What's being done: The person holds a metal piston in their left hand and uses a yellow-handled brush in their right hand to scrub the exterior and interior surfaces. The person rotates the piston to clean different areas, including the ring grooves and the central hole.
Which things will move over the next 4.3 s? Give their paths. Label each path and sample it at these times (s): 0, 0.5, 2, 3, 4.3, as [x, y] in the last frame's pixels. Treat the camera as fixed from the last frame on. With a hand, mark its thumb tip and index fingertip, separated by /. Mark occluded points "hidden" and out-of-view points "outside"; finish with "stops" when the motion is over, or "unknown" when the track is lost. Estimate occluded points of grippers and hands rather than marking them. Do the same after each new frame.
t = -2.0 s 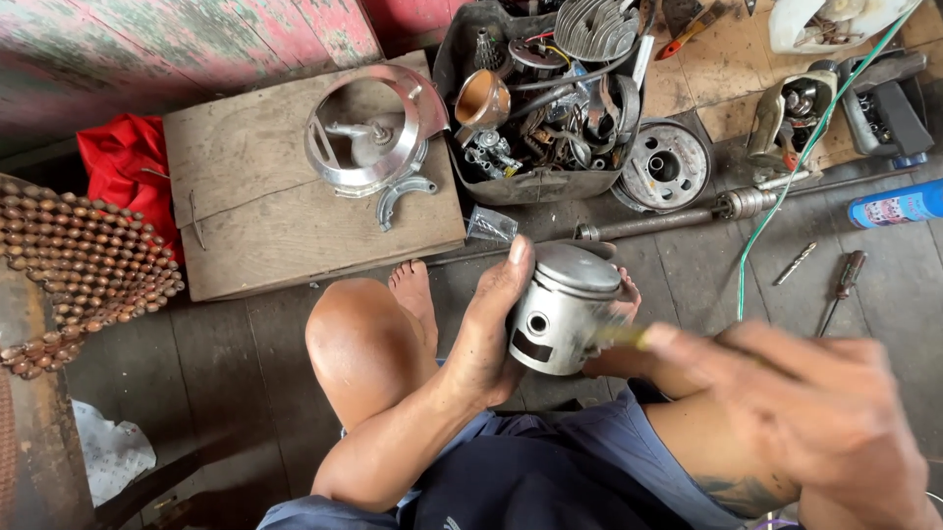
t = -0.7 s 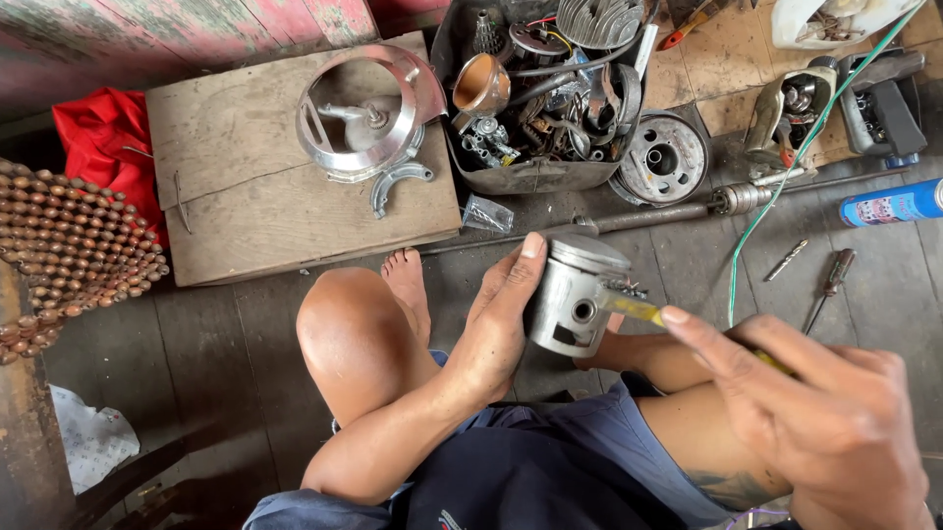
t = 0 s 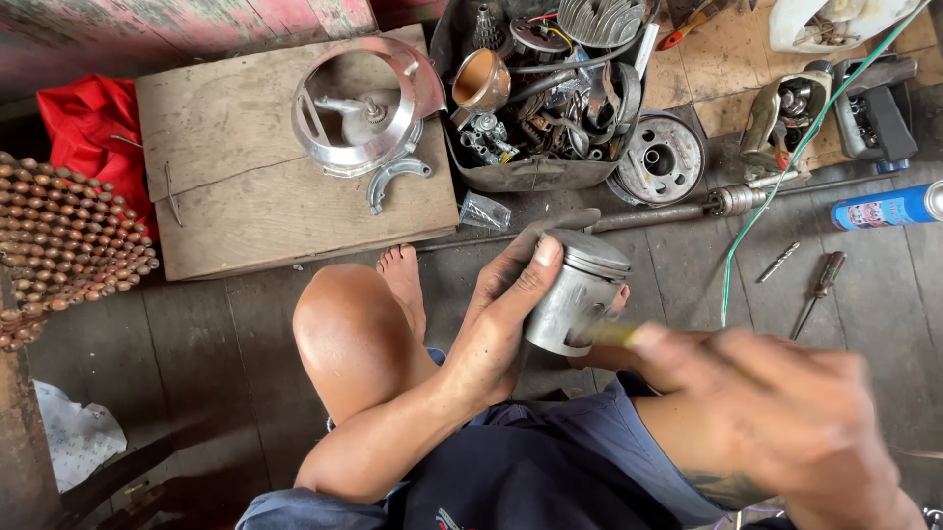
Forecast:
yellow-handled wire brush: [670, 349] [650, 359] [634, 378] [668, 344] [662, 354]
left hand: [556, 243]/[594, 217] [577, 254]/[604, 280] [572, 259]/[593, 289] [554, 250]/[574, 264] [560, 261]/[573, 255]
right hand: [681, 351]/[653, 332] [725, 381]/[634, 347] [678, 394]/[613, 369] [705, 361]/[642, 324] [669, 366]/[629, 332]

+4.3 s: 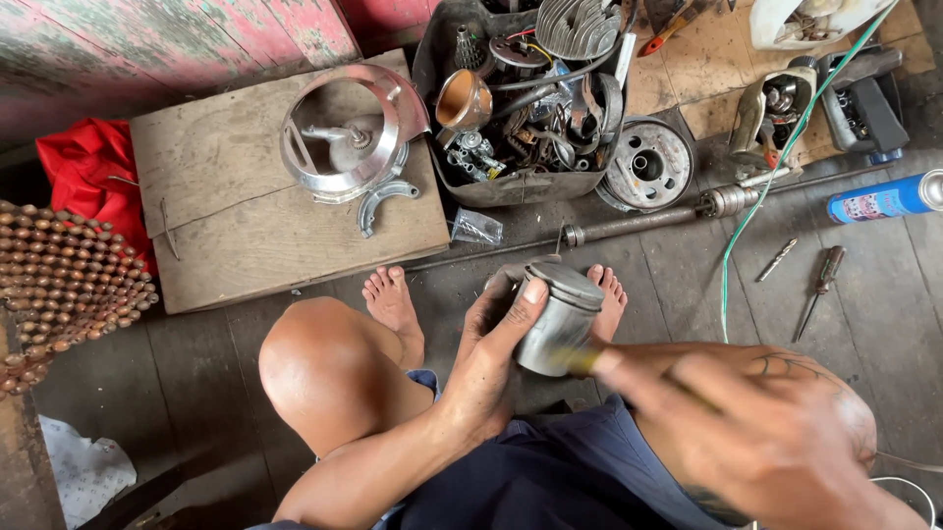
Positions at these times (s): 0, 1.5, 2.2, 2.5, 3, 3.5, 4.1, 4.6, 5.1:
silver metal piston: [556, 318] [543, 307] [534, 308] [525, 309] [531, 324] [542, 340] [548, 337] [539, 333] [547, 329]
yellow-handled wire brush: [641, 374] [632, 344] [635, 338] [651, 339] [670, 328] [656, 357] [682, 344] stops
left hand: [534, 285]/[550, 276] [514, 267]/[528, 248] [510, 260]/[534, 248] [534, 294]/[528, 250] [505, 279]/[577, 291] [531, 302]/[566, 338] [535, 296]/[577, 335] [522, 282]/[575, 321] [538, 295]/[577, 308]
right hand: [650, 385]/[606, 354] [679, 368]/[605, 332] [674, 347]/[619, 327] [670, 357]/[663, 297] [689, 343]/[675, 312] [678, 365]/[660, 334] [704, 364]/[689, 329] [696, 358]/[681, 320] [695, 363]/[679, 328]

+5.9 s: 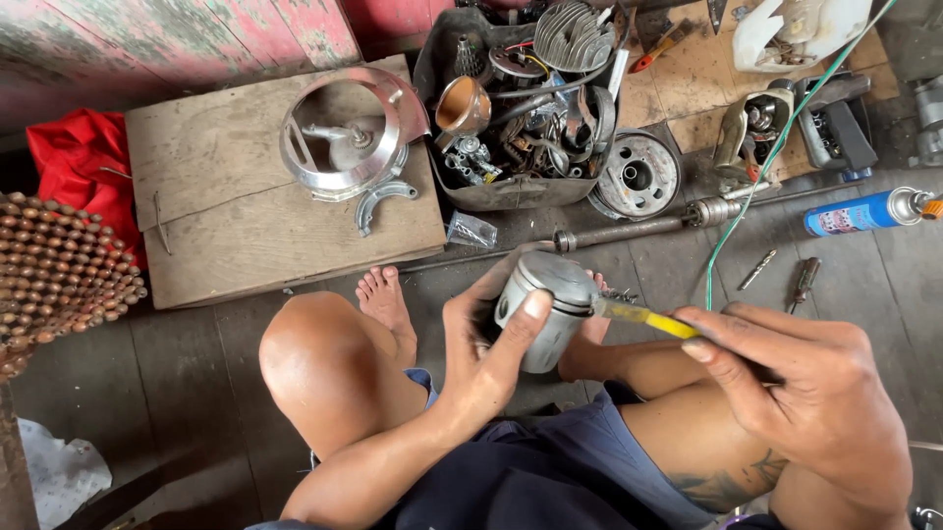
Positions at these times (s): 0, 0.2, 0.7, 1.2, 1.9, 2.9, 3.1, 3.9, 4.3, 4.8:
silver metal piston: [545, 312] [540, 310] [545, 314] [551, 318] [540, 316] [568, 329] [565, 320] [560, 319] [563, 323] [556, 311]
yellow-handled wire brush: [681, 328] [670, 330] [671, 329] [682, 329] [679, 336] [709, 323] [714, 320] [696, 337] [675, 350] [686, 328]
left hand: [542, 299]/[543, 248] [539, 299]/[544, 247] [545, 286]/[578, 278] [547, 284]/[587, 288] [552, 313]/[588, 287] [561, 302]/[554, 299] [543, 291]/[543, 269] [562, 310]/[582, 283] [559, 311]/[584, 300] [551, 302]/[568, 262]
right hand: [697, 347]/[680, 313] [685, 347]/[677, 314] [688, 346]/[668, 312] [697, 354]/[678, 314] [693, 350]/[676, 319] [722, 338]/[714, 309] [729, 336]/[724, 310] [707, 351]/[691, 318] [684, 358]/[671, 331] [698, 338]/[694, 312]

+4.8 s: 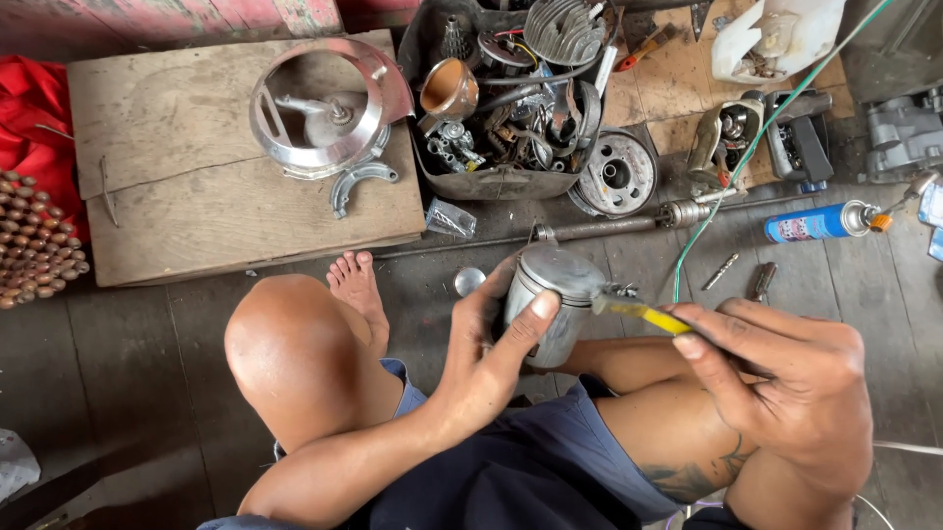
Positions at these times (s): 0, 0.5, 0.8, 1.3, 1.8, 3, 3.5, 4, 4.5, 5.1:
silver metal piston: [551, 305] [559, 314] [564, 321] [565, 320] [560, 325] [572, 341] [535, 301] [535, 299] stops
yellow-handled wire brush: [675, 325] [657, 342] [665, 344] [670, 343] [658, 348] [659, 325] [678, 318] [638, 328] [645, 296] [645, 317]
left hand: [549, 296]/[563, 256] [553, 300]/[576, 283] [559, 302]/[577, 301] [553, 299]/[585, 285] [549, 301]/[568, 315] [598, 381]/[603, 322] [575, 334]/[529, 238] [562, 333]/[509, 225] [561, 326]/[505, 226] [561, 322]/[506, 225]
right hand: [686, 335]/[683, 310] [665, 353]/[659, 324] [669, 359]/[655, 324] [679, 356]/[667, 324] [664, 360]/[658, 329] [634, 358]/[642, 333] [688, 327]/[687, 315] [643, 335]/[644, 328] [645, 309]/[649, 296] [649, 333]/[651, 323]

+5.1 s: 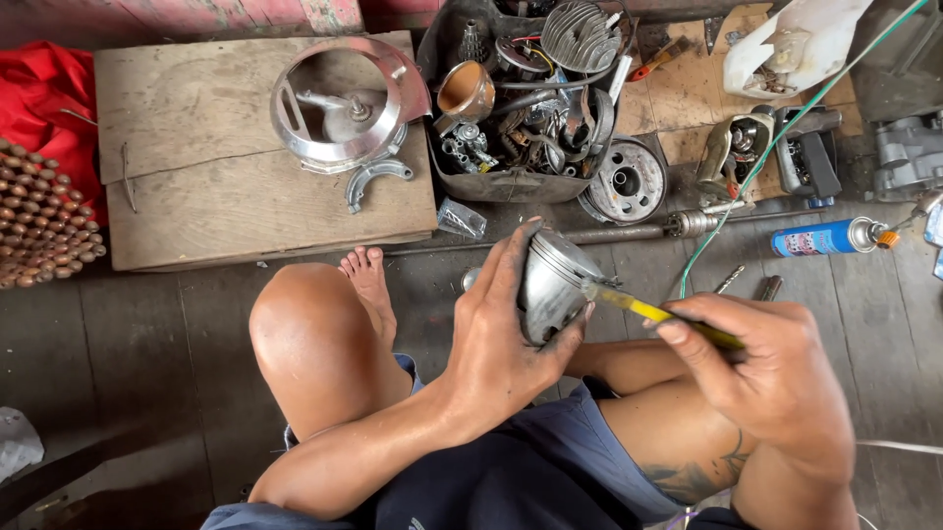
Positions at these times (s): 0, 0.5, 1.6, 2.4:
yellow-handled wire brush: [660, 315] [664, 320] [677, 324] [676, 326]
left hand: [578, 315]/[530, 218] [572, 311]/[524, 214] [585, 318]/[538, 222] [600, 330]/[559, 232]
right hand: [664, 330]/[666, 322] [671, 337]/[675, 334] [686, 342]/[687, 334] [677, 338]/[679, 334]

